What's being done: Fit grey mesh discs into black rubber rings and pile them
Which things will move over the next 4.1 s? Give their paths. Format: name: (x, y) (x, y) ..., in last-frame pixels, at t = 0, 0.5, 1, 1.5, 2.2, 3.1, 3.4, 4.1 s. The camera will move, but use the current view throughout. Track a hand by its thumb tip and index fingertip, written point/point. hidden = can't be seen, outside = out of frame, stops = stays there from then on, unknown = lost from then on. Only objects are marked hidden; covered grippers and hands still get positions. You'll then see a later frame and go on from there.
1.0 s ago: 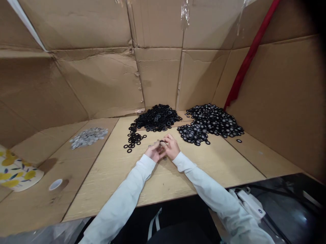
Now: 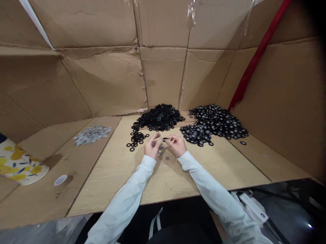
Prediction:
left hand: (162, 141)/(160, 134) (163, 141)/(161, 137) (160, 137)/(161, 138) (162, 140)/(165, 141) (162, 140)/(163, 139) (164, 142)/(163, 140) (164, 143)/(167, 141) (164, 143)/(161, 143)

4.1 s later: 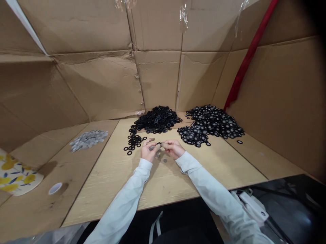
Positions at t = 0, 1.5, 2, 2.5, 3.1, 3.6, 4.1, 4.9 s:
left hand: (161, 146)/(158, 145) (160, 145)/(159, 146) (161, 145)/(160, 143) (158, 144)/(158, 141) (159, 146)/(159, 140) (157, 144)/(158, 143) (154, 141)/(159, 143) (158, 143)/(161, 143)

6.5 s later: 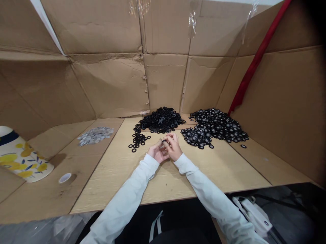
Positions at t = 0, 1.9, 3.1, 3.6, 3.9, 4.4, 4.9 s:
black rubber ring: (130, 146) hidden hidden (152, 147) (152, 146) (158, 147) (162, 146)
grey mesh disc: (168, 160) (168, 160) hidden hidden hidden (166, 148) (163, 146)
left hand: (161, 140)/(166, 142) (145, 140)/(143, 136) (139, 143)/(139, 142) (156, 147)/(154, 145) (155, 147)/(154, 145) (161, 148)/(159, 145) (162, 148)/(161, 145)
right hand: (165, 143)/(163, 142) (192, 135)/(193, 132) (168, 162)/(165, 156) (168, 161)/(167, 155) (169, 161)/(168, 158) (167, 154)/(167, 150) (164, 147)/(163, 146)

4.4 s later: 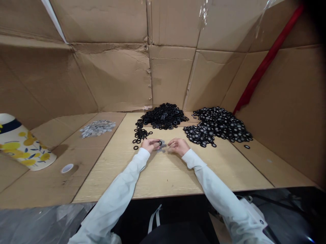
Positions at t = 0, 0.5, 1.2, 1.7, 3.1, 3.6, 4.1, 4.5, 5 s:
black rubber ring: (159, 143) (163, 142) (165, 143) (166, 144) (166, 143) (166, 141) (167, 144) (167, 142) (168, 140)
right hand: (169, 150)/(168, 146) (166, 143)/(165, 142) (166, 144)/(167, 140) (166, 144)/(167, 146) (166, 143)/(166, 145) (169, 144)/(166, 144) (169, 144)/(166, 145) (167, 142)/(165, 143) (167, 140)/(167, 142)

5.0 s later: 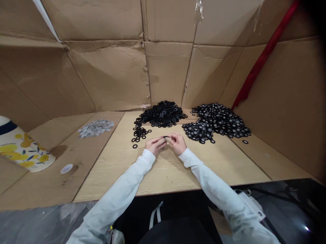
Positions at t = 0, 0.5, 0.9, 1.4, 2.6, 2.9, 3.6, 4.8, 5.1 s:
black rubber ring: (167, 138) (165, 137) (167, 139) (167, 141) (169, 128) (165, 129) (163, 130) (168, 132) (166, 133)
grey mesh disc: (167, 140) hidden hidden hidden (168, 129) (167, 130) (163, 131) (168, 132) (167, 134)
left hand: (165, 140)/(164, 137) (165, 140)/(163, 136) (166, 141)/(165, 139) (165, 143)/(166, 140) (168, 130)/(165, 126) (164, 130)/(163, 127) (165, 131)/(160, 129) (168, 134)/(165, 130) (166, 135)/(163, 131)
right hand: (166, 138)/(166, 140) (166, 138)/(166, 140) (168, 141)/(167, 143) (170, 142)/(166, 144) (167, 128)/(166, 130) (163, 130)/(164, 134) (167, 131)/(166, 132) (167, 131)/(167, 134) (166, 133)/(165, 134)

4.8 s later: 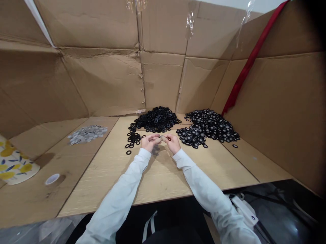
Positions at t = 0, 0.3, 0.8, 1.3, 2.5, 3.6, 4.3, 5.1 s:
left hand: (162, 139)/(160, 136) (161, 141)/(158, 137) (162, 140)/(160, 137) (161, 140)/(158, 137) (161, 140)/(160, 136) (163, 142)/(162, 138) (161, 139)/(161, 136) (161, 141)/(154, 142)

